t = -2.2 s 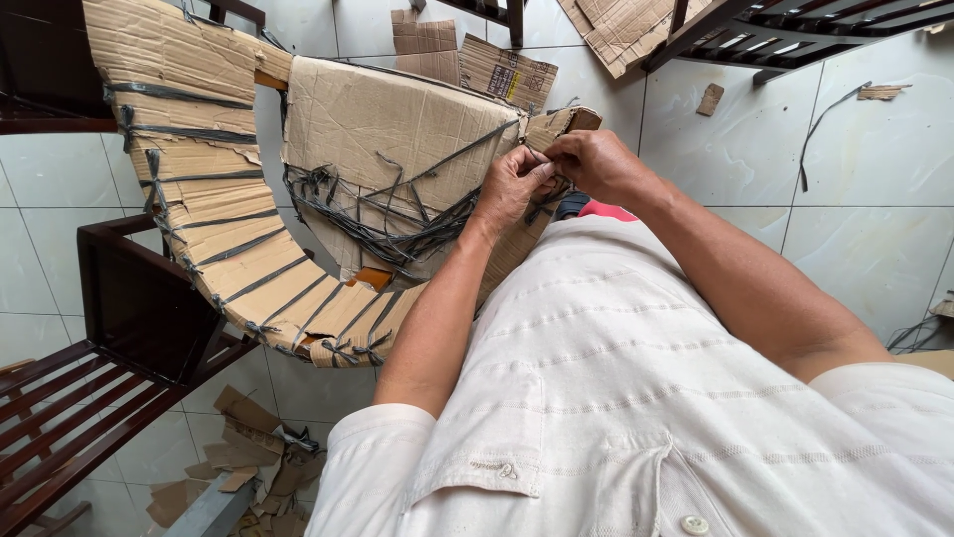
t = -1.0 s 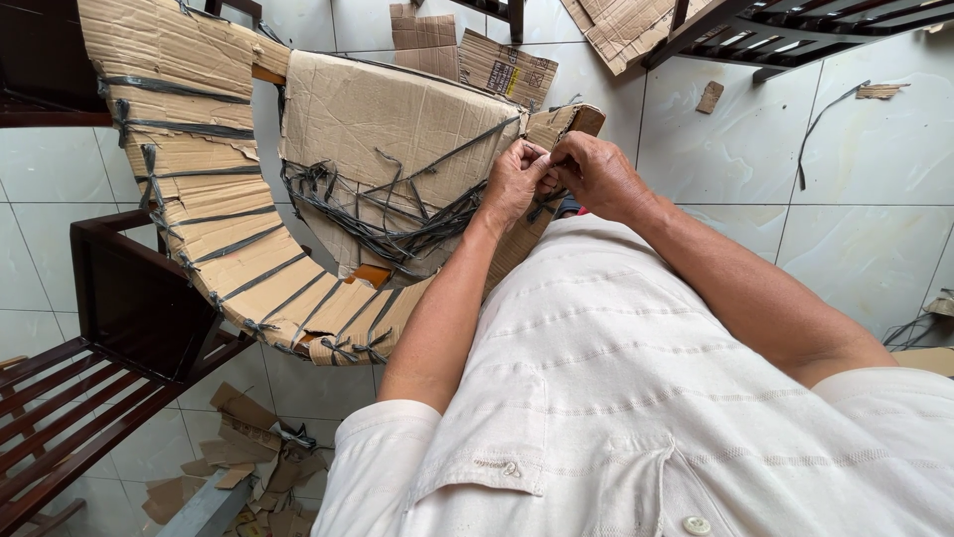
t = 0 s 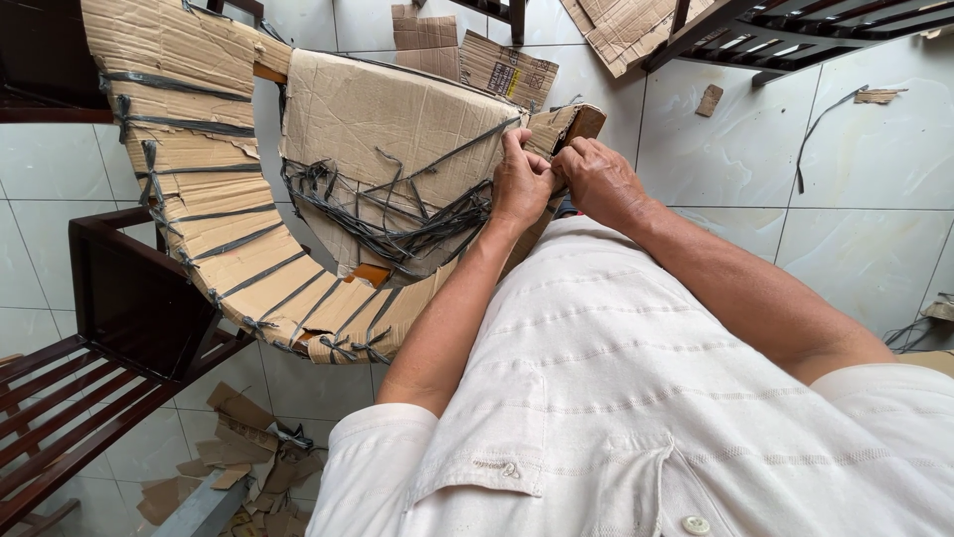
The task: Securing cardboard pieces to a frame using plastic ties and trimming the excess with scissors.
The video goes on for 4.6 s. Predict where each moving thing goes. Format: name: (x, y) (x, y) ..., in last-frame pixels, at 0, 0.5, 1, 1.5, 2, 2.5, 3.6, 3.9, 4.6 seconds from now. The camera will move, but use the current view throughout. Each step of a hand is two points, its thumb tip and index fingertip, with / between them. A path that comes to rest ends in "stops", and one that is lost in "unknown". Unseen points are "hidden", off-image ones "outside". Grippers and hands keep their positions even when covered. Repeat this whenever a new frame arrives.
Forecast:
dark grey plastic tie: (550, 161) (553, 161) (555, 159) (554, 160) (556, 163) (557, 165) (566, 174) (553, 172) (553, 172)
left hand: (549, 171)/(531, 135) (549, 174)/(537, 138) (550, 174)/(537, 142) (549, 176)/(551, 151) (559, 179)/(554, 173) (557, 176)/(555, 178) (545, 183)/(542, 188) (529, 216)/(517, 196) (495, 276)/(480, 263)
right hand: (566, 171)/(570, 174) (563, 164)/(562, 168) (563, 159)/(559, 167) (563, 163)/(563, 171) (564, 161)/(562, 170) (562, 161)/(564, 170) (581, 162)/(586, 176) (596, 158)/(603, 165) (586, 102)/(590, 100)

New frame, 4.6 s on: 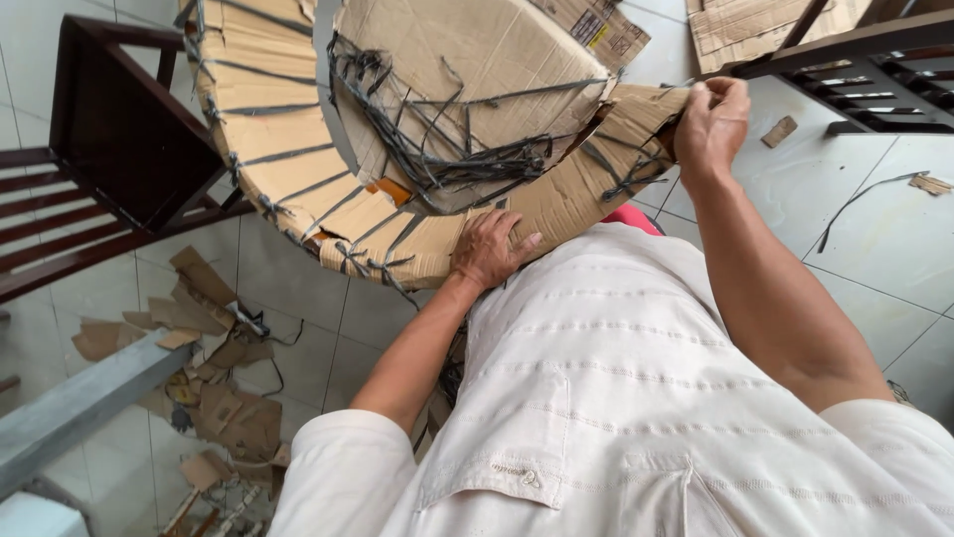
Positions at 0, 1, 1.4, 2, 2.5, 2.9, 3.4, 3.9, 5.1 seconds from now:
dark grey plastic tie: hidden hidden (440, 161) (471, 83) (484, 180) (638, 200) (595, 235) (626, 232) (566, 202)
left hand: (537, 238)/(521, 219) (443, 180)/(446, 180) (442, 161)/(445, 162) (453, 124)/(448, 112) (435, 138)/(440, 125) (408, 139)/(412, 132) (590, 266)/(588, 261) (528, 224)/(525, 248) (311, 139)/(327, 151)
right hand: (703, 88)/(705, 88) (692, 94)/(682, 92) (718, 97)/(708, 98) (670, 103)/(698, 73) (531, 214)/(528, 226) (660, 210)/(640, 227) (632, 196)/(616, 195) (717, 211)/(703, 210) (765, 217)/(748, 216)

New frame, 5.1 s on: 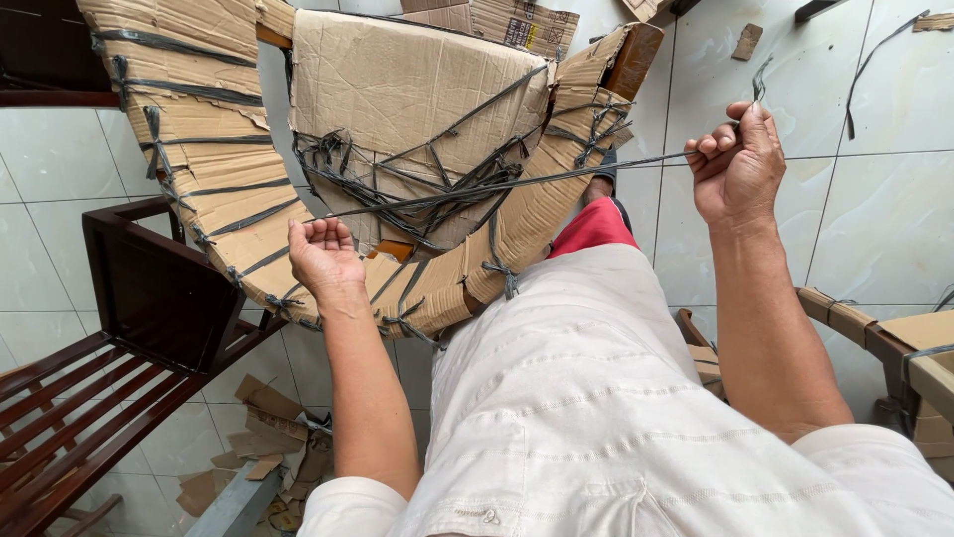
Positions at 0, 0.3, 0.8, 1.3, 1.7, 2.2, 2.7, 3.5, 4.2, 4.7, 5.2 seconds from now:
dark grey plastic tie: (544, 179) (550, 181) (556, 241) (549, 233) (488, 205) (521, 183) (558, 219) (554, 237) (585, 169) (541, 184) (580, 199)
left hand: (291, 222)/(309, 227) (290, 214)/(308, 225) (554, 213)/(541, 250) (556, 192)/(548, 224) (295, 188)/(314, 199) (531, 194)/(514, 191) (546, 174)/(542, 164) (554, 139)/(540, 154) (541, 156)/(531, 169) (520, 176)/(511, 179) (546, 168)/(549, 159)
right hand: (755, 106)/(737, 114) (762, 120)/(755, 117) (561, 224)/(542, 220) (554, 237)/(541, 198) (568, 207)/(562, 229) (545, 236)/(545, 237) (562, 240)/(562, 234) (627, 223)/(617, 227) (630, 206)/(633, 188) (567, 183)/(566, 174) (598, 216)/(601, 229)

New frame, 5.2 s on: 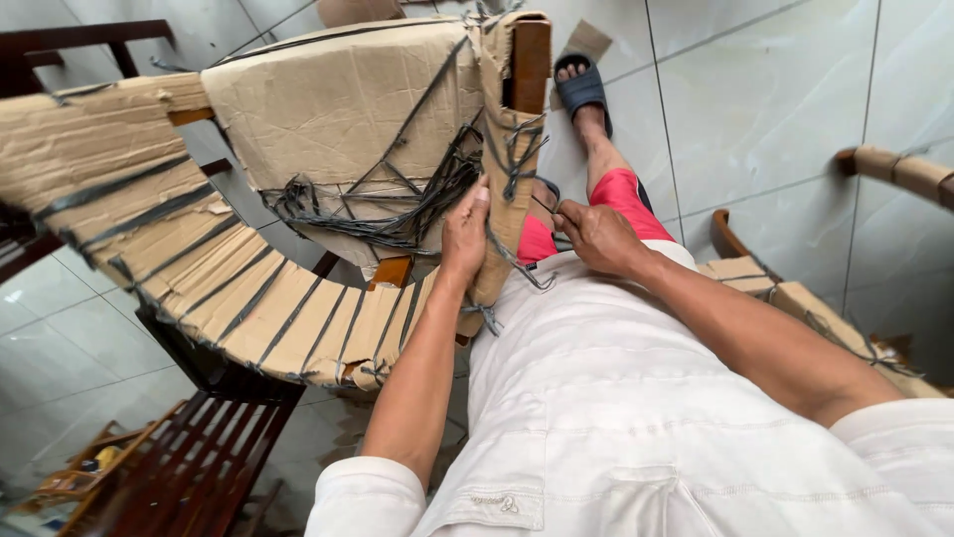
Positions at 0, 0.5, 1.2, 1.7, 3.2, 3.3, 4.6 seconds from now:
dark grey plastic tie: (534, 206) (524, 216) (523, 240) (523, 239) (523, 237) (524, 237) (519, 209)
left hand: (485, 192)/(489, 173) (483, 261)/(501, 239) (502, 260)/(503, 257) (487, 248)/(498, 246) (522, 241)/(525, 241) (520, 242)/(523, 241) (530, 246)/(528, 242)
right hand: (558, 217)/(567, 227) (553, 227)/(561, 234) (554, 245)/(542, 221) (552, 242)/(537, 223) (528, 235)/(520, 226) (531, 232)/(522, 220) (528, 183)/(525, 174)

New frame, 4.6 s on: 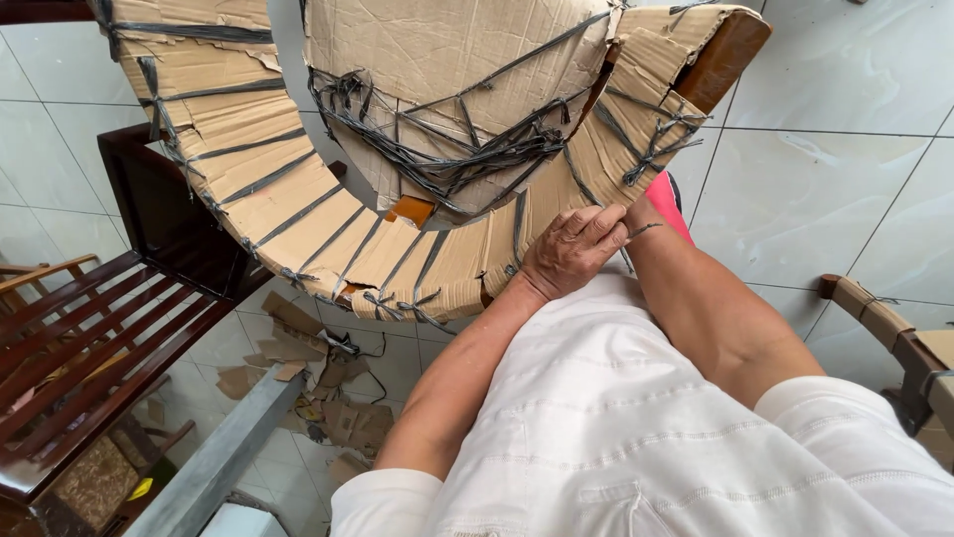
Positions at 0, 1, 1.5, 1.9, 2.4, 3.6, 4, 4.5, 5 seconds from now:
dark grey plastic tie: (593, 198) (595, 194) (617, 222) (607, 222) (613, 216) (619, 208) (603, 190) (603, 188) (598, 183)
left hand: (624, 235)/(619, 231) (625, 231)/(623, 228) (620, 229)/(610, 237) (606, 231)/(610, 231) (614, 211)/(608, 218) (610, 190)/(604, 195) (602, 187)/(600, 203) (597, 172)/(597, 197) (591, 183)/(591, 163)
right hand: (595, 180)/(592, 170) (615, 170)/(607, 170) (684, 201)/(681, 174) (618, 214)/(618, 216) (634, 223)/(643, 231) (653, 222)/(655, 214) (609, 213)/(613, 179) (602, 212)/(608, 207) (593, 212)/(606, 216)

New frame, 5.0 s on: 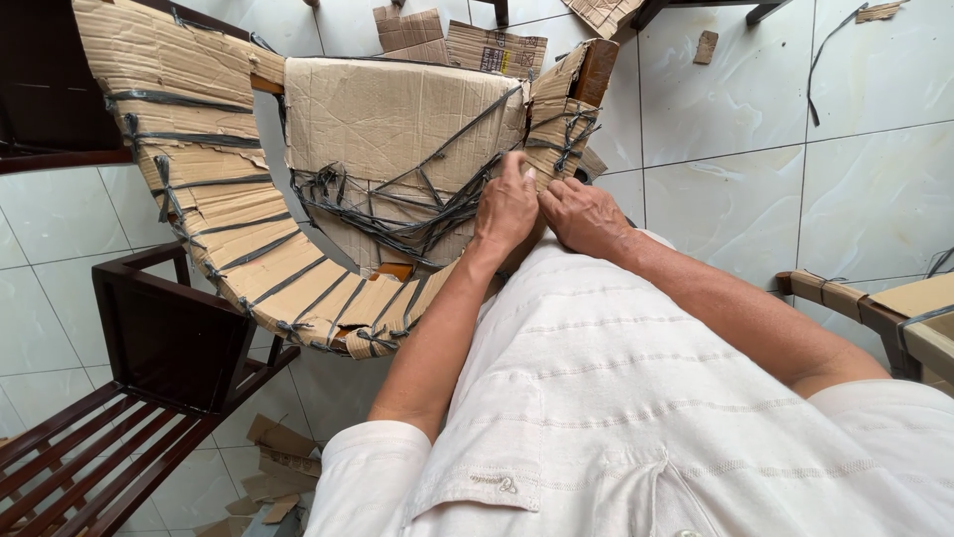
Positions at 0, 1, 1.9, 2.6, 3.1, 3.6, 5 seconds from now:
dark grey plastic tie: (538, 179) (551, 184) (555, 184) (557, 182) (551, 177) stops
left hand: (532, 176)/(529, 165) (529, 187)/(528, 193) (564, 191)/(563, 183) (563, 185)/(564, 181) (554, 172)/(549, 168) (548, 170)/(540, 157) (545, 183)/(543, 153)
right hand: (541, 205)/(552, 206) (578, 181)/(578, 185) (566, 171)/(566, 182) (561, 176)/(563, 178) (563, 180)/(561, 177) (559, 177)/(558, 177) (561, 183)/(566, 184)

